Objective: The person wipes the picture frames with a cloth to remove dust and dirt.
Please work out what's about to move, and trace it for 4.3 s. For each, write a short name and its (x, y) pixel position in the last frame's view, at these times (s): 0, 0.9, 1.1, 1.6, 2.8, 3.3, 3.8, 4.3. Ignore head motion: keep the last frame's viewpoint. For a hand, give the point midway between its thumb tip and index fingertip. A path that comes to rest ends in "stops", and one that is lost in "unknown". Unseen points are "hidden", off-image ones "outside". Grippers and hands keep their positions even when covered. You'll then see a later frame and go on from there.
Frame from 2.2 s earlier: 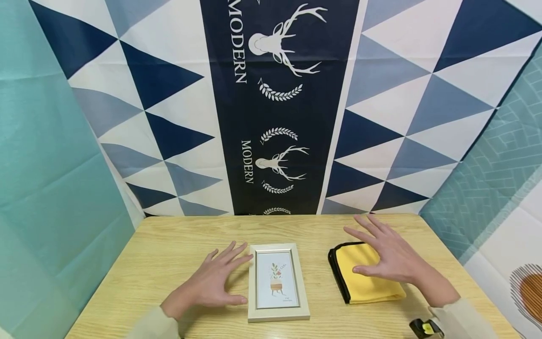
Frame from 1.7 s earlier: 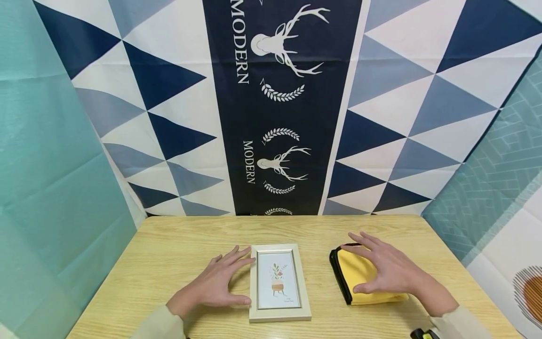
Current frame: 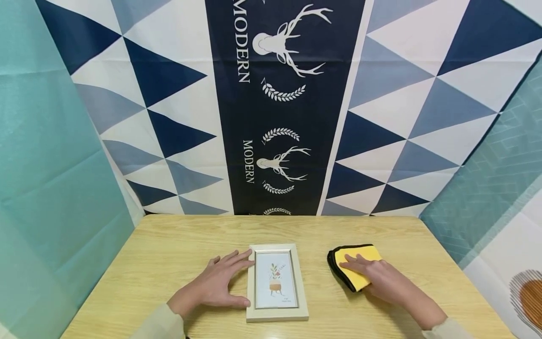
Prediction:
yellow cloth with black trim: (357, 267) (348, 255) (344, 252) (329, 248) (305, 252) (305, 256) (306, 260) (308, 273)
right hand: (364, 274) (355, 258) (352, 255) (340, 249) (307, 254) (306, 261) (307, 265) (309, 282)

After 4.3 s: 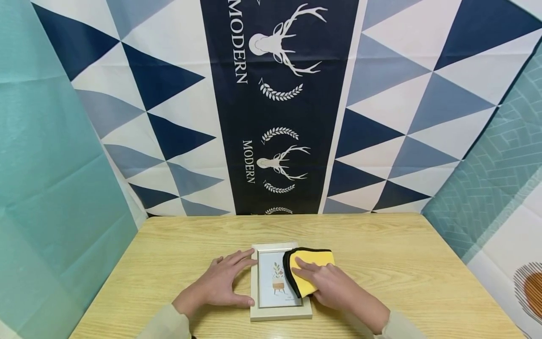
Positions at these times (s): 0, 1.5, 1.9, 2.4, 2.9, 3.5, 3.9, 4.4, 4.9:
yellow cloth with black trim: (310, 271) (314, 293) (310, 278) (306, 258) (305, 255) (307, 265) (311, 282) (316, 297) (312, 289)
right hand: (311, 280) (315, 304) (311, 287) (308, 264) (308, 261) (309, 274) (311, 292) (312, 311) (312, 299)

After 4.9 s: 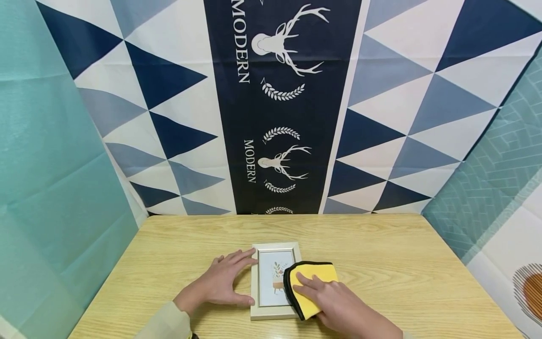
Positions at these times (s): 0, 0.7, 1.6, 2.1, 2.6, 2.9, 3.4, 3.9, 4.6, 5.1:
yellow cloth with black trim: (313, 288) (306, 257) (307, 266) (312, 287) (314, 295) (313, 280) (314, 247) (311, 239) (307, 254) (306, 256)
right hand: (312, 299) (305, 266) (308, 275) (311, 297) (312, 307) (319, 283) (325, 249) (322, 237) (311, 244) (309, 249)

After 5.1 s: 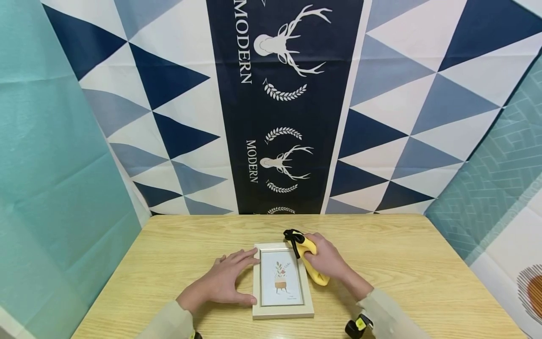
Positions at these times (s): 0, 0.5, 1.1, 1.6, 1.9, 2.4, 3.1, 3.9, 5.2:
yellow cloth with black trim: (308, 256) (309, 259) (313, 273) (317, 291) (317, 293) (317, 286) (311, 263) (309, 255) (316, 286)
right hand: (311, 249) (313, 251) (315, 264) (319, 281) (320, 283) (319, 276) (316, 254) (315, 249) (320, 275)

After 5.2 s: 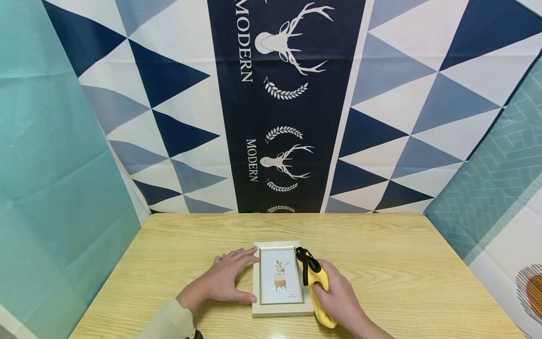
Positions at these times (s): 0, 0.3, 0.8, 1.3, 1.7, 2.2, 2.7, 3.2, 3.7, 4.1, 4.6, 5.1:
yellow cloth with black trim: (317, 285) (315, 277) (310, 255) (309, 254) (313, 245) (309, 241) (299, 241) (297, 245) (295, 244) (286, 243) (273, 243) (273, 244)
right hand: (320, 274) (319, 265) (316, 247) (316, 245) (321, 236) (316, 232) (306, 244) (304, 251) (297, 252) (287, 253) (271, 255) (274, 255)

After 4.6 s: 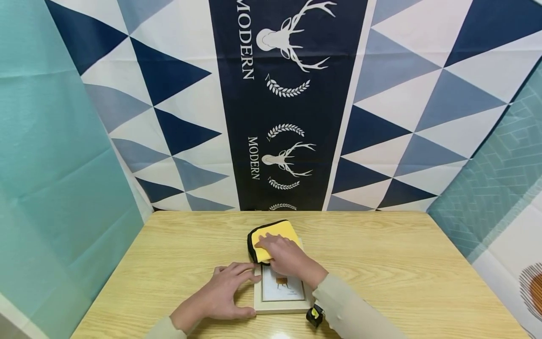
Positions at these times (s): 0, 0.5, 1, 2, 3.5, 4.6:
yellow cloth with black trim: (274, 241) (274, 241) (280, 242) (294, 243) (274, 243) (288, 237)
right hand: (273, 252) (276, 253) (284, 252) (297, 251) (278, 254) (297, 238)

